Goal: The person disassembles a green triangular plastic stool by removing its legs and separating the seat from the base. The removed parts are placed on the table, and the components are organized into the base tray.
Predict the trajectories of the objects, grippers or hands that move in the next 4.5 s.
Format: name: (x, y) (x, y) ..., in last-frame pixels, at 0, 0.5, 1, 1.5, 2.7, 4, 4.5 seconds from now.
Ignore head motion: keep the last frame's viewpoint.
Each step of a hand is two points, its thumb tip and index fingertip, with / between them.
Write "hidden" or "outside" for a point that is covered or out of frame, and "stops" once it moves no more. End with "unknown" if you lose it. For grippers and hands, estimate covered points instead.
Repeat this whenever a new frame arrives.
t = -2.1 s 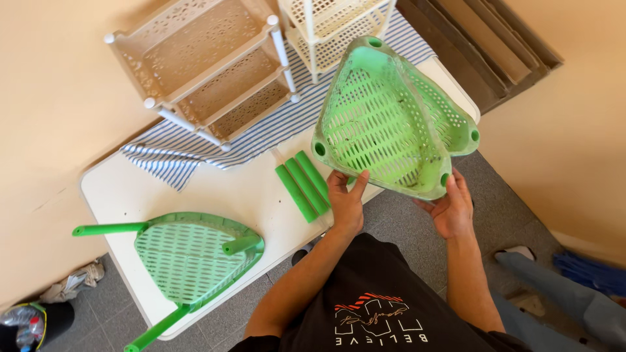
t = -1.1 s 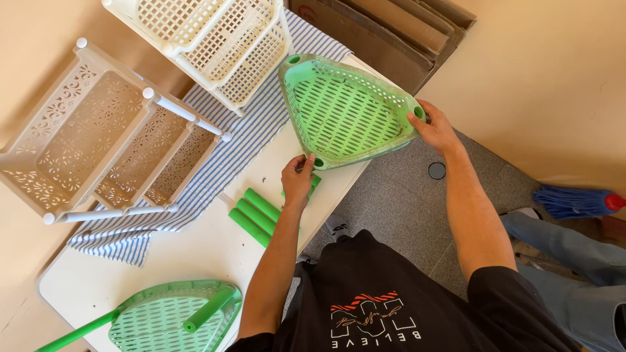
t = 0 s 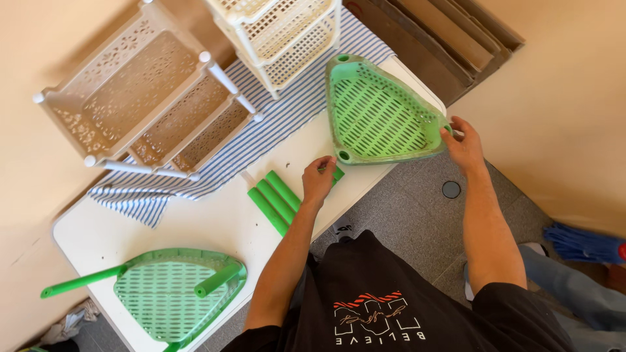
green triangular tray with open corner holes: (381, 112) (386, 126) stops
green triangular tray with capped corners: (176, 296) (176, 296) (176, 296) (168, 287) (178, 272) (177, 283) (177, 283)
long green plastic leg: (217, 280) (217, 280) (217, 280) (216, 281) (216, 255) (214, 247) (229, 242)
left hand: (334, 159)/(332, 160) (275, 247)/(277, 237) (207, 318)/(201, 316) (222, 285)/(197, 278) (235, 261)/(208, 252) (204, 277)/(201, 265) (222, 272)/(210, 259)
right hand: (441, 129)/(452, 115) (278, 159)/(276, 145) (224, 301)/(202, 281) (213, 301)/(203, 286) (219, 266)/(211, 253) (240, 227)/(231, 216) (263, 206)/(259, 197)

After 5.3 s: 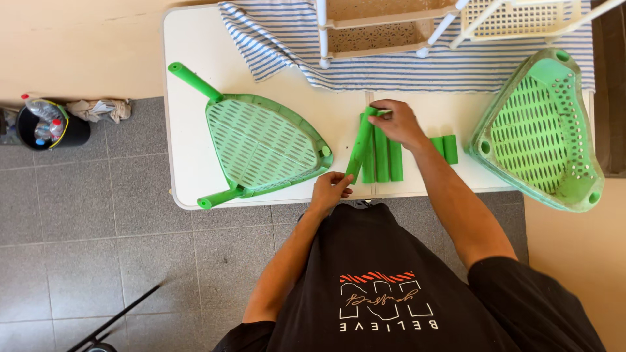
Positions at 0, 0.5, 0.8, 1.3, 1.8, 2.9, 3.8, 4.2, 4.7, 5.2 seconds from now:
green triangular tray with capped corners: (262, 144) (262, 144) (262, 144) (262, 144) (247, 131) (245, 124) (237, 132) stops
long green plastic leg: (361, 144) (351, 147) (351, 149) (356, 160) stops
long green plastic leg: (219, 198) (219, 198) (219, 198) (219, 198) (219, 198) (225, 189) (261, 145) (311, 137) (330, 137) (339, 141)
left hand: (352, 176)/(349, 178) (354, 177)/(345, 177) (351, 178)/(343, 177) (307, 185)/(304, 188) (237, 191)/(211, 186) (251, 183)/(242, 179) (275, 184)/(272, 171) (315, 183)/(315, 168) (333, 182)/(323, 173) (339, 177)/(330, 164)
right hand: (371, 120)/(373, 106) (350, 124)/(349, 113) (351, 127)/(350, 116) (328, 157)/(326, 136) (312, 134)/(307, 121) (226, 195)/(225, 185) (254, 139)/(251, 119) (309, 124)/(309, 80) (333, 119)/(329, 84) (343, 117)/(343, 98)

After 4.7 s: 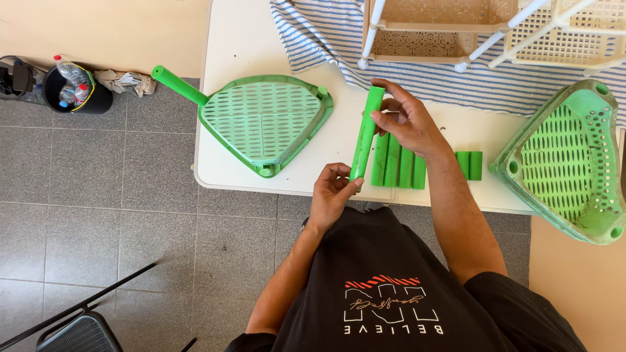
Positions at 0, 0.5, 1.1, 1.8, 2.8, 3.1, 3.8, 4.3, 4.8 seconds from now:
green triangular tray with capped corners: (264, 123) (264, 123) (264, 123) (264, 123) (264, 123) (277, 131) (272, 134) (269, 134) (268, 129)
long green plastic leg: (367, 134) (368, 141) (366, 144) (367, 146) (352, 165) stops
long green plastic leg: (180, 86) (180, 86) (180, 86) (180, 86) (180, 86) (180, 86) (181, 101) (182, 102) (122, 57)
left hand: (359, 180)/(351, 170) (362, 177)/(354, 164) (364, 174)/(356, 165) (365, 177)/(355, 167) (237, 154)/(229, 151) (237, 136)/(208, 123) (246, 142)/(204, 120) (246, 141)/(204, 119) (248, 141)/(209, 118)
right hand: (372, 118)/(372, 82) (375, 119)/(377, 100) (370, 127)/(372, 110) (369, 130)/(373, 113) (230, 120)/(219, 96) (187, 108)/(171, 75) (158, 99)/(152, 89) (161, 100)/(155, 92) (87, 48)/(69, 31)

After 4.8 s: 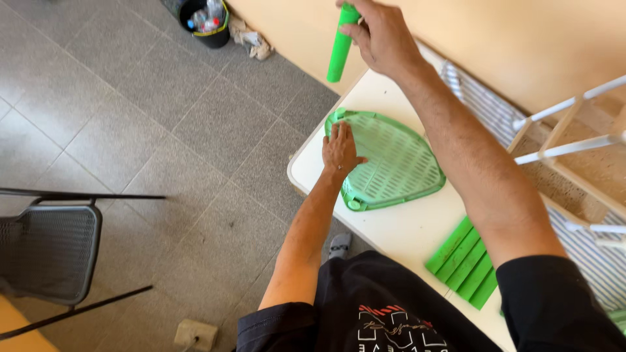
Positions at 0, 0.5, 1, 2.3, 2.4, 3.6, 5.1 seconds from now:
green triangular tray with capped corners: (383, 161) (394, 154) (394, 154) (394, 154) (394, 154) (394, 154) (387, 156)
long green plastic leg: (342, 43) (412, 95) (506, 194) (508, 226) (483, 221) (450, 219) (450, 240)
left hand: (366, 163)/(347, 124) (388, 153)/(367, 125) (461, 227)/(466, 219) (465, 255)/(464, 239) (450, 248)/(445, 233) (427, 243)/(420, 230) (343, 154)/(323, 156)
right hand: (344, 28)/(344, 8) (423, 79)/(429, 48) (546, 170)/(576, 150) (545, 205)/(543, 192) (511, 198)/(514, 189) (454, 206)/(467, 192) (440, 166)/(457, 160)

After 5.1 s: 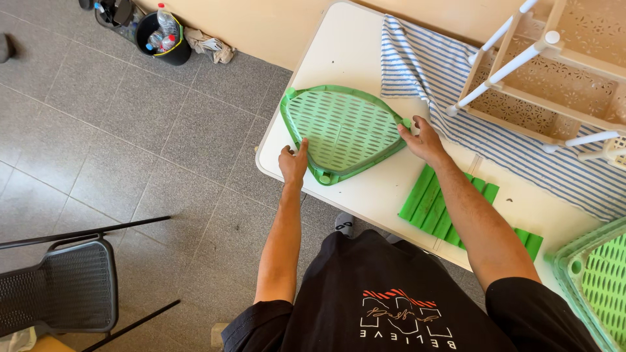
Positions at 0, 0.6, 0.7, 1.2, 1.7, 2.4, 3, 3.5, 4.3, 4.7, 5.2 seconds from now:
green triangular tray with capped corners: (342, 132) (343, 118) (348, 110) (407, 133) (483, 164) (512, 153) (551, 172) (475, 160) (613, 225) outside outside
left hand: (306, 141)/(289, 148) (313, 136)/(303, 132) (313, 135)/(297, 122) (305, 131)/(325, 115) (355, 129)/(374, 127) (402, 144)/(434, 146) (438, 263)/(410, 180) (390, 165)/(393, 150) (462, 185)/(473, 179) (545, 239)/(541, 238) (589, 264)/(575, 258)
right hand: (399, 128)/(417, 118) (415, 112)/(418, 111) (438, 102)/(428, 105) (522, 143)/(515, 126) (596, 201)/(613, 171) (531, 209)/(527, 177) (524, 150)/(518, 140) (586, 181)/(592, 168) (599, 262)/(620, 242) outside outside

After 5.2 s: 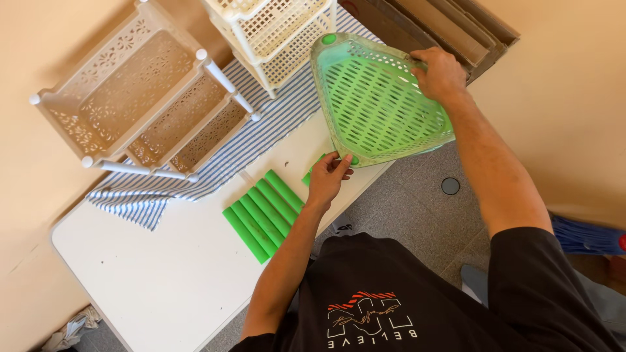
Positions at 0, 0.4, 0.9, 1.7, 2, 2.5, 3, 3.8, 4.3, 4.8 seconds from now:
green triangular tray with capped corners: (377, 103) (379, 105) (377, 105) (379, 105) (378, 104) (380, 102) (384, 105) (377, 129) (211, 241) (111, 281)
left hand: (349, 157)/(349, 155) (346, 152)/(344, 151) (342, 150)/(339, 150) (340, 149)/(335, 150) (340, 149)/(336, 153) (338, 145)/(332, 152) (332, 119)/(322, 124) (332, 160)/(321, 154) (196, 300)/(199, 290) (109, 332)/(121, 318)
right hand: (414, 72)/(413, 55) (410, 82)/(411, 67) (409, 85)/(410, 71) (410, 87)/(411, 73) (410, 87)/(412, 70) (411, 84)/(413, 66) (472, 121)/(465, 126) (456, 133)/(438, 128) (261, 189)/(262, 175) (148, 228)/(157, 211)

